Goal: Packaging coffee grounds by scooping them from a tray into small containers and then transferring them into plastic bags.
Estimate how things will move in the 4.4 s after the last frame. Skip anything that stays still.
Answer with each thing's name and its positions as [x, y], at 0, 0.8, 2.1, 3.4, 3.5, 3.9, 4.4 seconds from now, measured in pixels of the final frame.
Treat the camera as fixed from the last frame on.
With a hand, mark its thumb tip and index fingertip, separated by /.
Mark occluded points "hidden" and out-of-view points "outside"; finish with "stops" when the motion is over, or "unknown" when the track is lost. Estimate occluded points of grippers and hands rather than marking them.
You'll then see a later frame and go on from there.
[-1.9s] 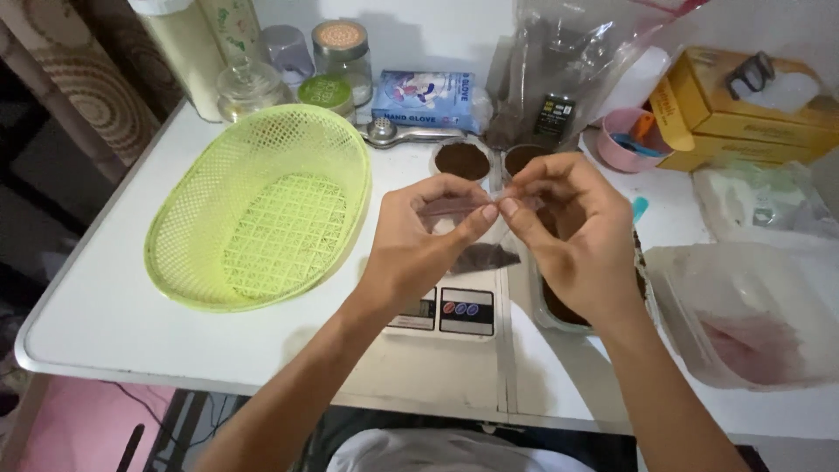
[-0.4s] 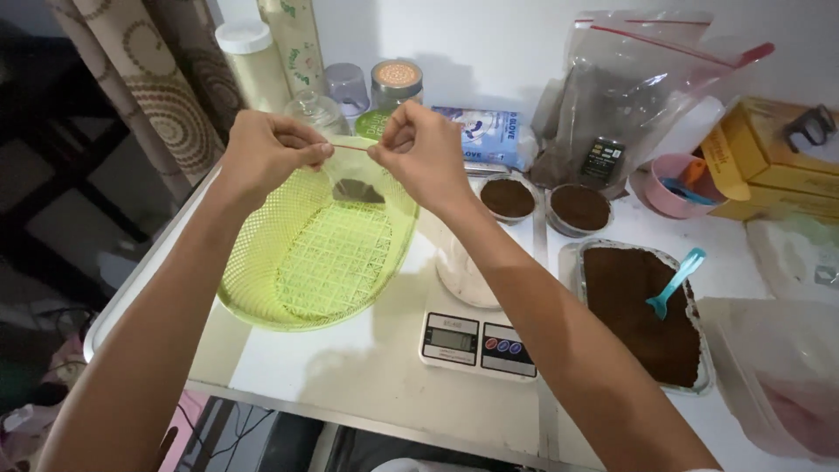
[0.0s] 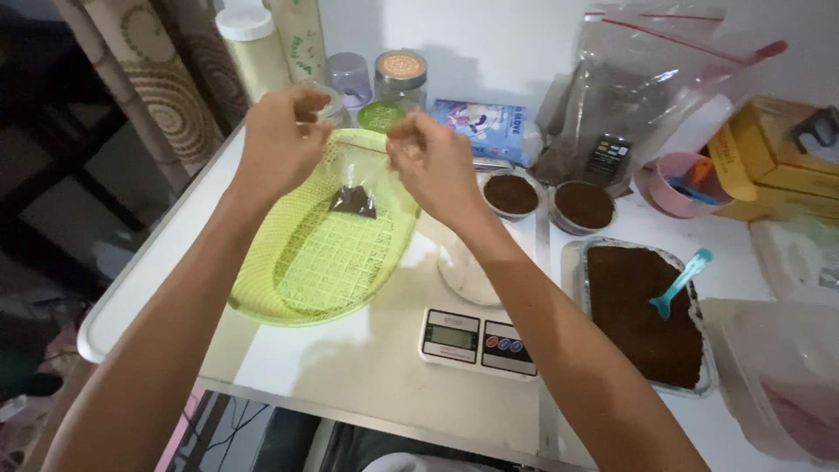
turquoise plastic spoon: [679, 285] [694, 291] [720, 284] [722, 284] [720, 283] [721, 275] [584, 230]
left hand: [331, 126]/[331, 96] [485, 250]/[497, 201] [460, 232]/[463, 200] [467, 234]/[468, 208] stops
right hand: [390, 145]/[387, 139] [694, 262]/[704, 283] [740, 265]/[724, 273] [739, 273]/[727, 278] [741, 272]/[729, 276] [742, 259]/[729, 264] [591, 213]/[582, 211]

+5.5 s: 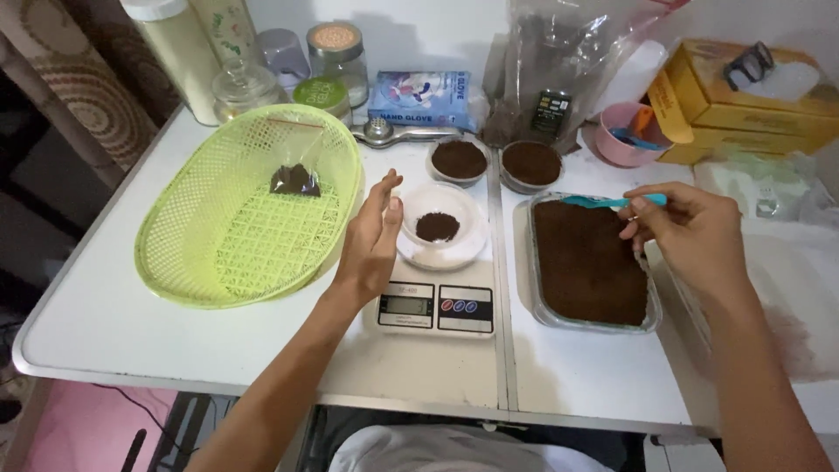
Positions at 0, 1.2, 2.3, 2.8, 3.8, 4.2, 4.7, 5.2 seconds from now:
turquoise plastic spoon: [612, 203] [633, 221] [463, 209] [587, 193] [640, 240] [654, 230] [641, 235] [649, 230]
right hand: [634, 200]/[626, 199] [652, 218]/[645, 219] [481, 206]/[475, 198] [614, 185]/[599, 184] [669, 227]/[657, 233] [681, 218]/[671, 225] [662, 225]/[652, 230] [674, 218]/[665, 225]

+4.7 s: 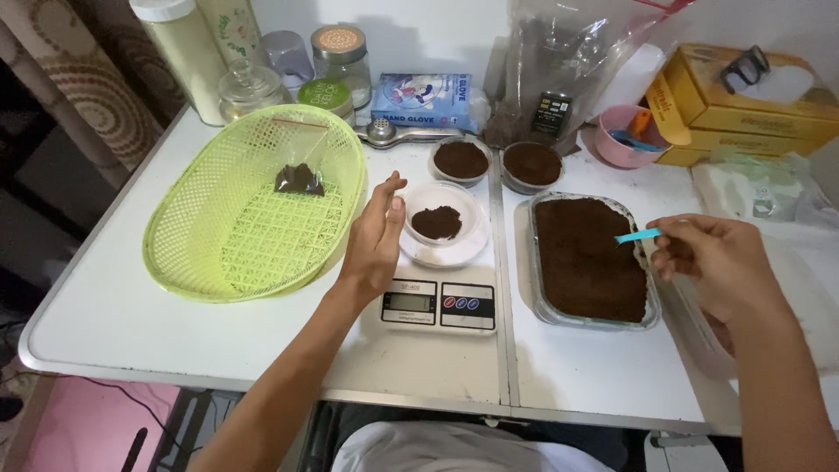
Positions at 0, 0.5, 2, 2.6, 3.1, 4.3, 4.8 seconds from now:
turquoise plastic spoon: [640, 235] [648, 230] [508, 196] [485, 200] [480, 193] [688, 218] [640, 208]
right hand: [661, 225]/[651, 230] [673, 218]/[664, 225] [533, 182]/[525, 185] [505, 192]/[494, 196] [500, 184]/[490, 187] [716, 194]/[702, 208] [666, 207]/[656, 207]

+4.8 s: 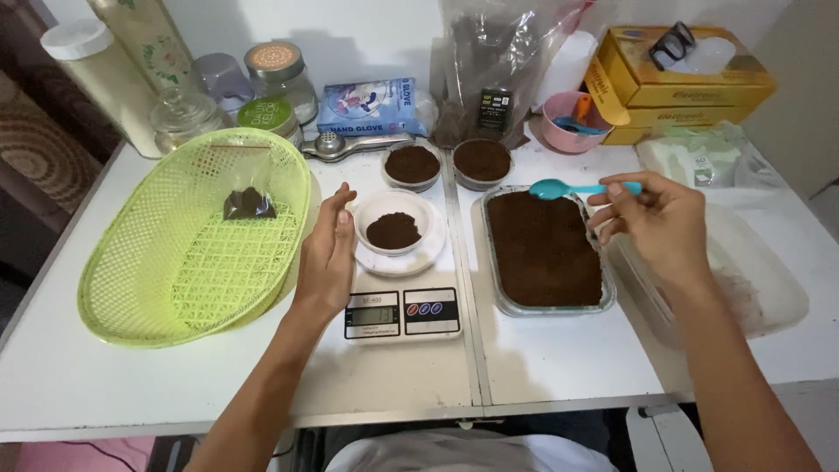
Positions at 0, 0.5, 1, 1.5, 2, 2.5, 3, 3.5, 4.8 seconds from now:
turquoise plastic spoon: [585, 190] [572, 215] [572, 200] [460, 188] [462, 192] [619, 178] [575, 221] [605, 205] [593, 203]
right hand: [607, 186]/[599, 187] [591, 207]/[584, 214] [599, 190]/[593, 196] [479, 177]/[473, 177] [480, 188]/[470, 184] [641, 156]/[632, 169] [587, 197]/[580, 211] [620, 181]/[610, 197] [609, 183]/[603, 195]

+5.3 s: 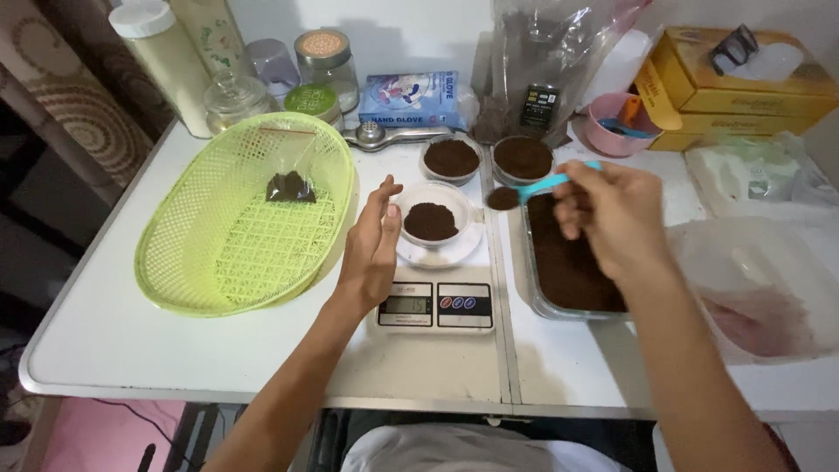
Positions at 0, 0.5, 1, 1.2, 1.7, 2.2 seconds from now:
turquoise plastic spoon: [543, 185] [462, 216] [636, 203] [667, 221] [620, 241] [655, 210]
right hand: [567, 167]/[559, 174] [463, 221]/[452, 214] [664, 181]/[651, 196] [693, 187]/[679, 210] [634, 218]/[628, 235] [675, 191]/[662, 206]

